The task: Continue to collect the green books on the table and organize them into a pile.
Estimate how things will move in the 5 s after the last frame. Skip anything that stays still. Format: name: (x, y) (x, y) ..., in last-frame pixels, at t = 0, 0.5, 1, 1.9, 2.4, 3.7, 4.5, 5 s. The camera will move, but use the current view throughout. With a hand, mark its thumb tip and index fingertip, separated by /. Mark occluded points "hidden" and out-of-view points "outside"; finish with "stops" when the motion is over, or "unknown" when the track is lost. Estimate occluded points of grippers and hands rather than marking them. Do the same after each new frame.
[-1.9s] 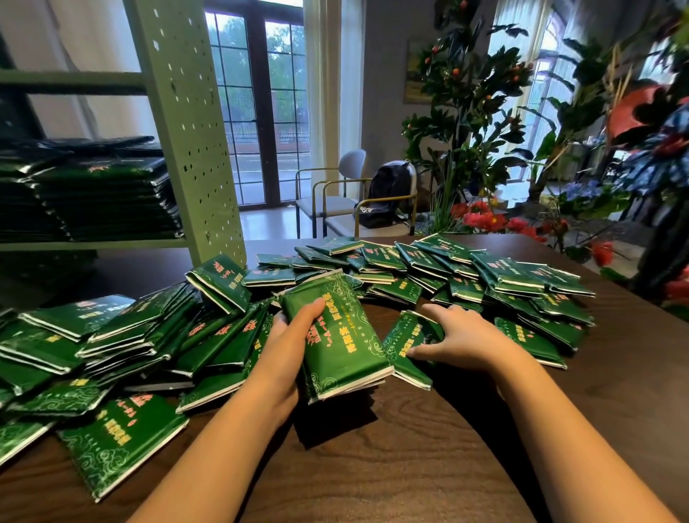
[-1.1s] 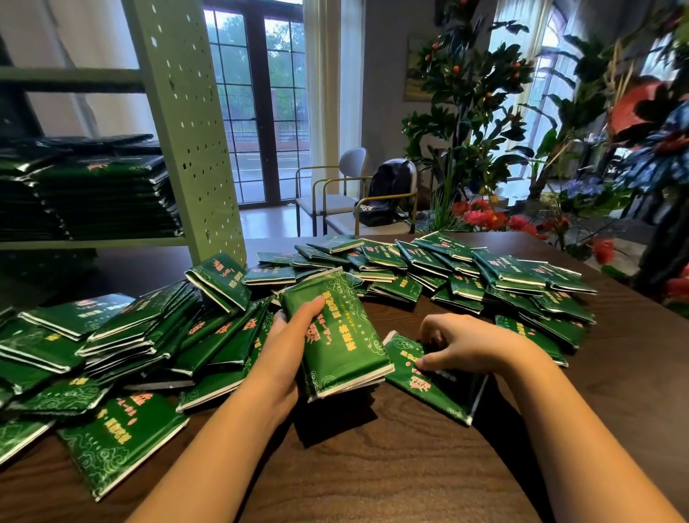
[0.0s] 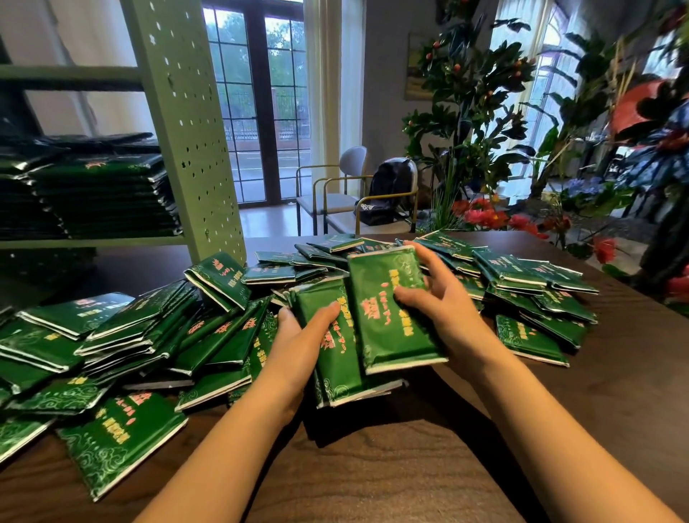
green book: (394, 310) (353, 337) (349, 333) (347, 331) (344, 330) (343, 330) (347, 333) hidden
small bunch of green books: (465, 289) (465, 289) (462, 287) (425, 294) (422, 330) (415, 339) (421, 278) (365, 327)
left hand: (340, 292)/(296, 286) (353, 311)/(323, 300) (345, 309)/(325, 304) (342, 302)/(310, 299) (334, 307)/(331, 303) (334, 304)/(332, 302) (340, 308)/(331, 306) (332, 292)/(290, 292)
right hand: (389, 296)/(396, 244) (349, 312)/(354, 256) (418, 300)/(430, 268) (415, 304)/(412, 298) (416, 322)/(419, 292) (421, 338)/(428, 276) (439, 270)/(429, 237) (373, 302)/(379, 244)

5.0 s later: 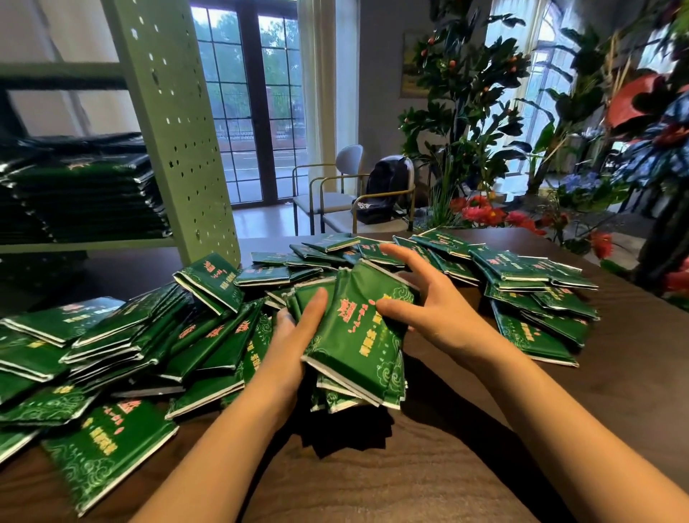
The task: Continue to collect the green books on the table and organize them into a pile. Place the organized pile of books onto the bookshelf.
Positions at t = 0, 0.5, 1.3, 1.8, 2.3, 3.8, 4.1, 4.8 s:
stack of green books: (342, 356) (361, 352) (354, 379) (359, 378) (361, 387) outside outside outside
small bunch of green books: (361, 329) (374, 347) hidden hidden hidden hidden hidden hidden
left hand: (325, 293)/(285, 293) (374, 341)/(340, 302) (385, 446)/(323, 333) (396, 433)/(326, 311) (396, 466)/(346, 359) outside outside outside
right hand: (369, 303)/(375, 243) (368, 308)/(386, 271) (359, 450)/(373, 315) (388, 391)/(378, 296) (385, 409)/(363, 321) outside outside outside

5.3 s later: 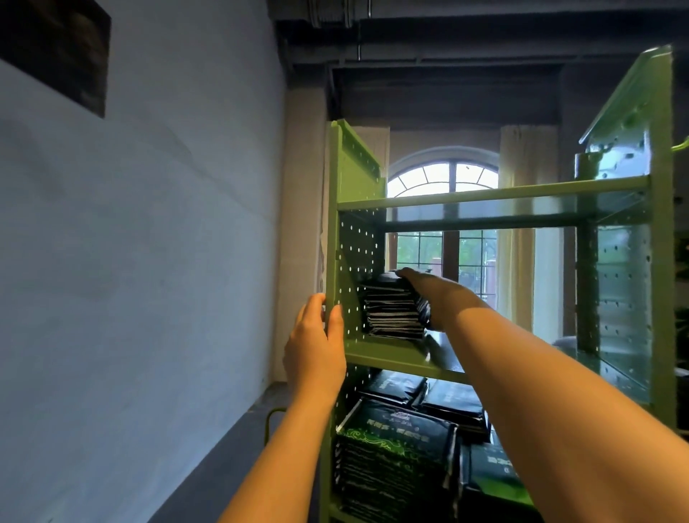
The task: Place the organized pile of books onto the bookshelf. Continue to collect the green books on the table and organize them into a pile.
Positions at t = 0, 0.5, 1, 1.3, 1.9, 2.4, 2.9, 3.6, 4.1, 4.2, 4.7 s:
left hand: (334, 302)/(330, 298) (331, 300)/(326, 296) (351, 303)/(318, 297) (402, 340)/(387, 333) outside outside outside outside outside outside outside
right hand: (391, 273)/(397, 296) (407, 266)/(423, 279) (433, 280)/(426, 287) (496, 340)/(483, 365) outside outside outside outside outside outside outside

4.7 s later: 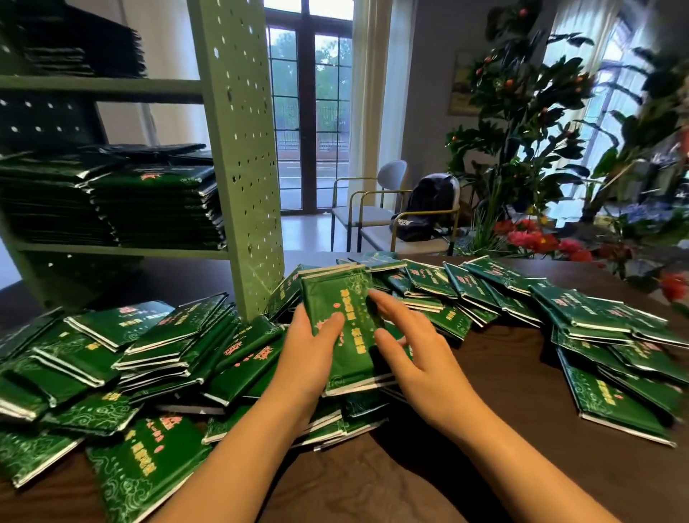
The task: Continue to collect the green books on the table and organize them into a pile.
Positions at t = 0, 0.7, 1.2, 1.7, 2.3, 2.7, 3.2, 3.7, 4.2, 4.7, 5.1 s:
stack of green books: (347, 329) (321, 327) (340, 352) (330, 327) (291, 308) (300, 312) (332, 335) (308, 316) (305, 317) (308, 319) (326, 330)
green book: hidden (406, 336) (352, 315) (329, 316) (288, 302) (298, 306) hidden hidden hidden hidden hidden
green book: hidden hidden hidden hidden (354, 353) (397, 335) (351, 324) (307, 310) (304, 311) (307, 315) (327, 327)
small bunch of green books: hidden hidden hidden hidden (361, 392) (361, 392) (361, 392) (361, 392) (358, 382) (420, 310) (408, 292)
left hand: (342, 308)/(337, 291) (315, 309)/(319, 302) (327, 325)/(348, 324) (321, 308)/(326, 304) (276, 291)/(282, 293) (286, 295)/(292, 296) (308, 301)/(337, 307) (305, 291)/(303, 291) (301, 292)/(299, 291) (304, 295)/(301, 294) (322, 303)/(310, 303)
right hand: (368, 330)/(365, 288) (390, 350)/(381, 323) (359, 341)/(351, 306) (379, 324)/(355, 302) (355, 359)/(381, 308) (416, 327)/(401, 308) (372, 332)/(364, 308) (367, 358)/(369, 317) (366, 402)/(350, 361) (448, 286)/(444, 285) (419, 307)/(432, 277)

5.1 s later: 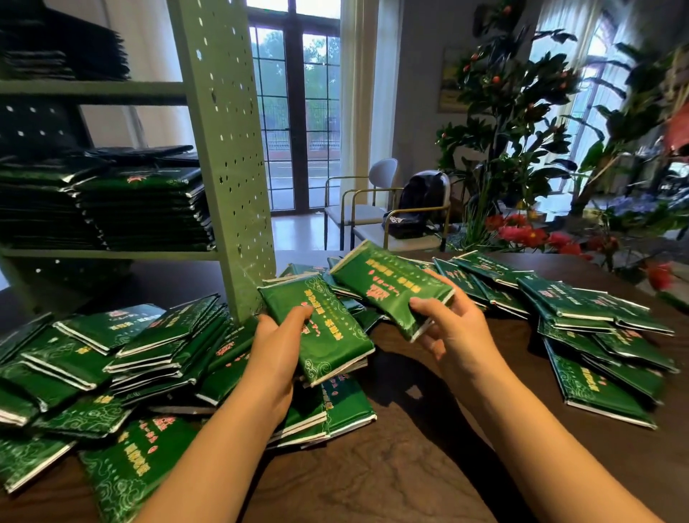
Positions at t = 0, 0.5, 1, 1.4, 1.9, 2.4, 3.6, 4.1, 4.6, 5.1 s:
stack of green books: (318, 328) (322, 333) (323, 328) (320, 322) (320, 324) (319, 323) (335, 330) (332, 329) (331, 332) (354, 344)
small bunch of green books: (392, 287) (341, 319) (322, 321) (308, 311) (309, 312) (311, 316) (338, 324) (334, 322) hidden hidden
small bunch of green books: (418, 277) (418, 277) (418, 277) (414, 274) (415, 278) (414, 311) (434, 339) (434, 319) (399, 330) (397, 336)
green book: hidden hidden (459, 282) (460, 284) (460, 286) (470, 314) hidden hidden (495, 342) (495, 342)
left hand: (312, 301)/(300, 302) (339, 288)/(302, 294) (324, 303)/(316, 303) (319, 298)/(315, 299) (318, 301)/(314, 305) (324, 297)/(313, 308) (352, 303)/(324, 303) (334, 308)/(322, 305) (332, 289)/(295, 298) (374, 317)/(322, 290)
right hand: (407, 302)/(418, 272) (344, 340)/(360, 322) (394, 314)/(394, 302) (390, 323)/(399, 258) (389, 305)/(382, 289) (403, 351)/(389, 332) (436, 333)/(439, 302) (443, 314)/(430, 313) (404, 325)/(392, 328) (405, 325)/(394, 311)

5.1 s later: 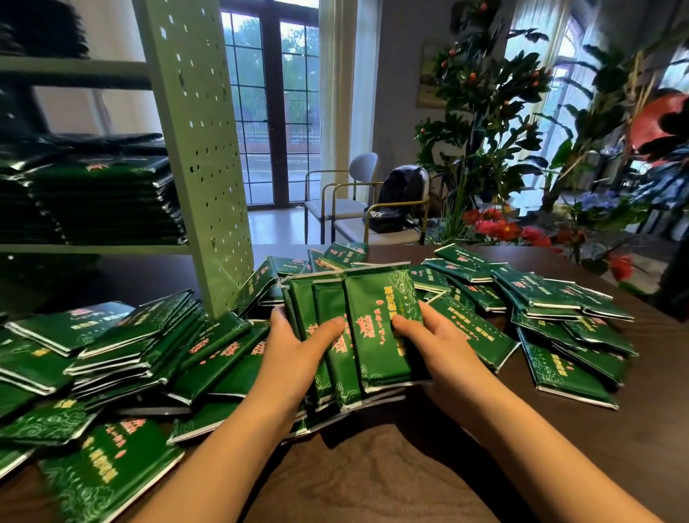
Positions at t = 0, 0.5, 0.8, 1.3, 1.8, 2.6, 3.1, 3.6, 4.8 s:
stack of green books: (334, 338) (345, 339) (353, 342) (349, 347) (327, 334) (329, 350) (352, 361) (336, 343) (342, 347)
small bunch of green books: (377, 329) (373, 338) (368, 341) (351, 347) (327, 329) hidden hidden hidden hidden
green book: (474, 332) (474, 332) (474, 332) (474, 332) (450, 320) (378, 343) (357, 356) (339, 337) (342, 342)
green book: hidden hidden hidden hidden hidden hidden (446, 325) (436, 321) (381, 299)
left hand: (354, 310)/(301, 284) (315, 292)/(277, 286) (321, 297)/(321, 294) (360, 322)/(339, 304) (337, 301)/(313, 304) (336, 307)/(342, 320) (358, 331)/(344, 320) (328, 318)/(335, 320) (345, 308)/(318, 318)
right hand: (385, 318)/(373, 304) (380, 329)/(403, 269) (374, 334)/(402, 273) (364, 327)/(376, 277) (447, 332)/(464, 296) (377, 330)/(386, 271) (374, 327)/(376, 281) (417, 342)/(426, 297) (402, 306)/(380, 292)

